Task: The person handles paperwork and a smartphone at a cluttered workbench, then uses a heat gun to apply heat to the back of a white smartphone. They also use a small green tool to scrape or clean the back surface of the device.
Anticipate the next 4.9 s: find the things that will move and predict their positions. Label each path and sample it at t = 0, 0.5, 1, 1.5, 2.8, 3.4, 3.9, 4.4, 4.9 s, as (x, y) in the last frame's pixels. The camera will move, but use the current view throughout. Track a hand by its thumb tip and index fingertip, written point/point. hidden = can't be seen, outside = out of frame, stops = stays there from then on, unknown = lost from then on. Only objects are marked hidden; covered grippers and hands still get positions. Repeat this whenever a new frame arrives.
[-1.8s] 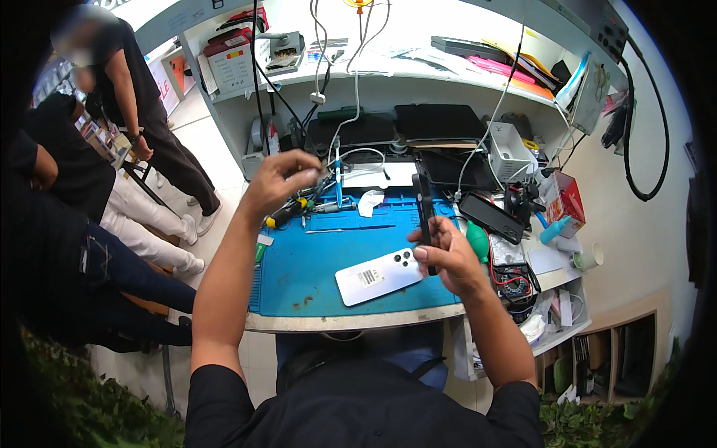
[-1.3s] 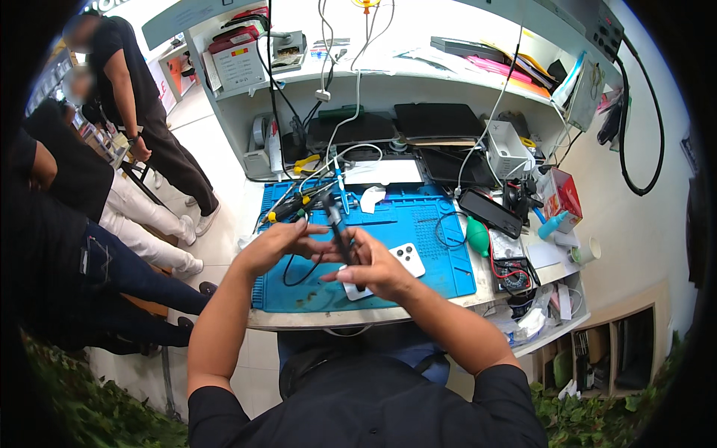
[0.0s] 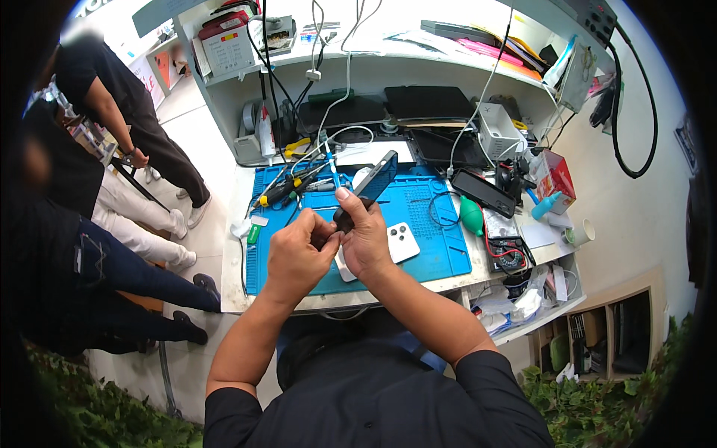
black smartphone: (369, 188) (351, 188) (338, 178) (355, 181) (356, 185) (240, 183) (297, 124) (287, 129) hidden
black charging cable: (333, 233) (292, 272) (279, 258) (303, 274) (313, 277) (222, 257) (278, 199) (282, 208) (282, 208)
white smartphone: (389, 248) (389, 248) (389, 248) (389, 248) (389, 248) (389, 248) (389, 248) (379, 243) (378, 229)
left hand: (339, 234)/(327, 234) (319, 212)/(316, 197) (299, 192)/(301, 181) (317, 209)/(321, 200) (324, 227)/(332, 221) (211, 196)/(221, 193) (280, 125)/(285, 131) (276, 121)/(272, 117) (340, 252)/(349, 234)
right hand: (343, 192)/(347, 200) (333, 191)/(337, 198) (337, 213)/(331, 195) (386, 174)/(341, 168) (400, 181)/(338, 172) (404, 214)/(411, 182) (415, 250)/(420, 209) (416, 262)/(402, 218) (397, 233)/(399, 225)

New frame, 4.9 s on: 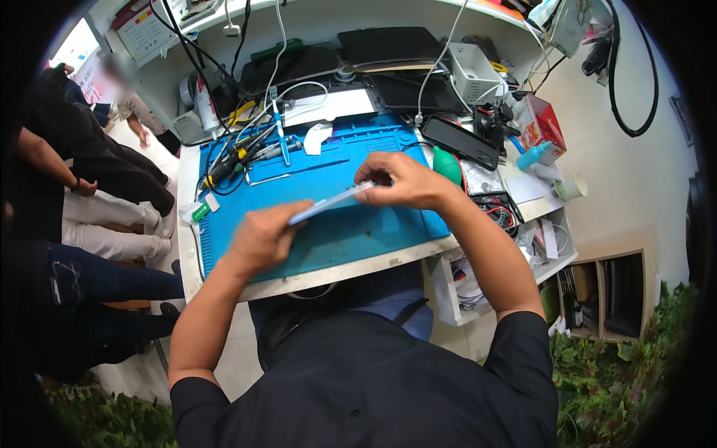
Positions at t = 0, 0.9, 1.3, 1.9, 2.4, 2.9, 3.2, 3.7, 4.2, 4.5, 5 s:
white smartphone: (330, 203) (334, 207) (332, 224) stops
left hand: (299, 226)/(306, 205) (295, 223)/(312, 204) (296, 262)/(298, 227) (289, 259)/(291, 234) (282, 263)/(279, 245) (293, 259)/(286, 239) (293, 258)/(285, 237) (283, 268)/(275, 248) (284, 265)/(275, 247) (293, 259)/(285, 239) (295, 256)/(287, 237)
right hand: (360, 199)/(364, 186) (332, 297)/(332, 290) (392, 261)/(393, 256) (449, 235)/(449, 221) (571, 132)/(570, 127) (497, 147)/(487, 116) (492, 143)/(482, 106) (503, 135)/(502, 115) (501, 157)/(483, 111) (490, 160)/(480, 111) (505, 140)/(504, 99)

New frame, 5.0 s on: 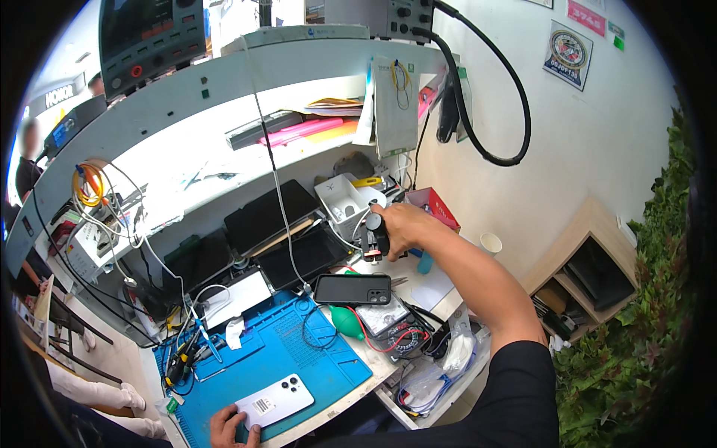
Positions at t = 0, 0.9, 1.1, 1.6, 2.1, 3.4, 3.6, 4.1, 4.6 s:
black and red clamp tool with knob: (375, 237) outside outside (304, 4) hidden outside (482, 34) (430, 197) (224, 205)
right hand: (395, 256)/(380, 217) (367, 2)/(373, 4) (341, 9)/(359, 5) (287, 28)/(316, 26) (304, 43)/(327, 42) outside (450, 26)/(476, 46) (427, 222)/(431, 202) (215, 242)/(262, 213)

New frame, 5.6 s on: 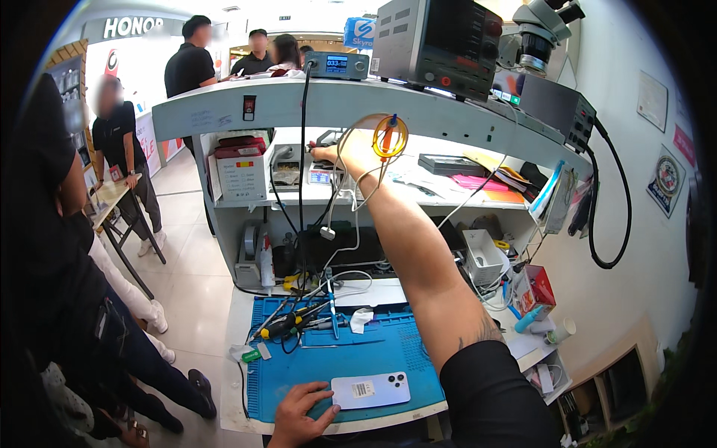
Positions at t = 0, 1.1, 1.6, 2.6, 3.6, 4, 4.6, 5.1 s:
black phone case: (471, 320) (471, 320) (471, 320) (441, 324) (433, 353) stops
analog multimeter with test leads: (486, 363) (486, 363) (486, 363) (503, 369) (559, 352) (602, 331) (628, 325) (573, 364)
green rubber air blower: (459, 343) (459, 343) (459, 343) (459, 343) (466, 311) (445, 349) (463, 344) (463, 344)
left hand: (338, 409)/(330, 395) (316, 403)/(310, 392) (415, 378)/(426, 353) (418, 349)/(438, 307) (462, 328)/(475, 304) (434, 361)/(463, 342) (533, 377)/(532, 382) (536, 345)/(518, 351)
right hand: (312, 158)/(343, 147) (373, 218)/(368, 212) (508, 359)/(519, 344) (496, 395)/(519, 358) (552, 381)/(578, 341) (597, 361)/(619, 320) (620, 359)/(636, 295) (557, 394)/(589, 359)

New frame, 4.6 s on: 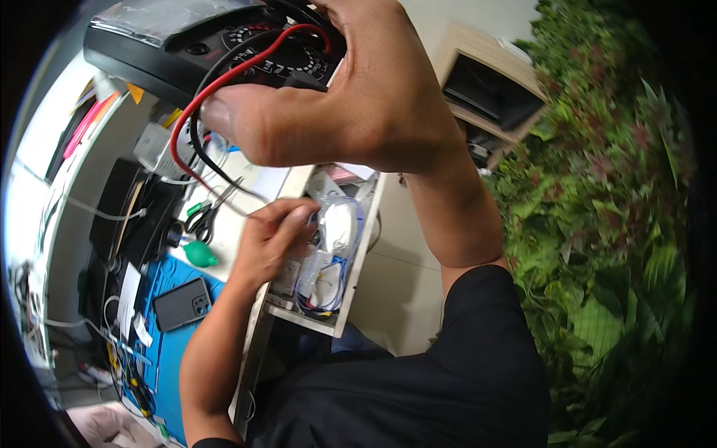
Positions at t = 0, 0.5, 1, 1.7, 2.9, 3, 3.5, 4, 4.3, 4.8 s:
analog multimeter with test leads: (218, 50) (340, 151) (278, 238) (241, 266) (286, 341) (285, 342) (294, 372) (357, 367) (477, 191) (488, 97)
left hand: (304, 210)/(316, 210) (204, 222)/(209, 239) (258, 199)/(257, 190) (210, 237)/(211, 233) (251, 341)/(257, 334) (245, 331)/(255, 325) (277, 382)/(277, 347) (369, 355)/(346, 291) (228, 332)/(204, 312) (207, 329)/(194, 329)
right hand: (259, 164)/outside (356, 205)/(369, 120) (325, 280)/(285, 198) (262, 207)/(244, 204) (313, 329)/(256, 300) (309, 335)/(257, 305) (323, 374)/(270, 338) (390, 370)/(346, 327) (489, 207)/(481, 183) (491, 94)/(491, 94)

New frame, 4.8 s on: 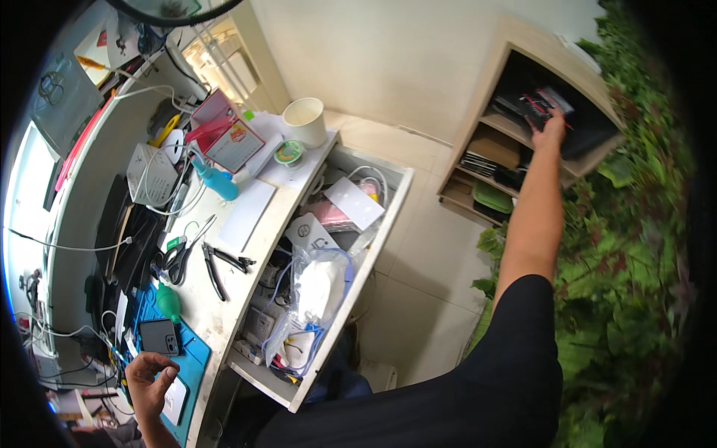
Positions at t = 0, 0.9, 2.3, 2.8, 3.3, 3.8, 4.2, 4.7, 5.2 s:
black phone case: (159, 337) (159, 337) (153, 316) stops
left hand: (172, 369)/(164, 364) (184, 382)/(176, 378) (191, 422)/(169, 390) (192, 422)/(172, 407) (203, 431)/(185, 420) (219, 413)/(191, 390) (183, 417)/(164, 409) (175, 413)/(158, 406) (158, 418)/(145, 410)
right hand: (548, 105)/(548, 105) (557, 92)/(566, 85) (187, 340)/(174, 330) (203, 390)/(175, 367) (206, 390)/(194, 387) (201, 389)/(181, 386) unknown

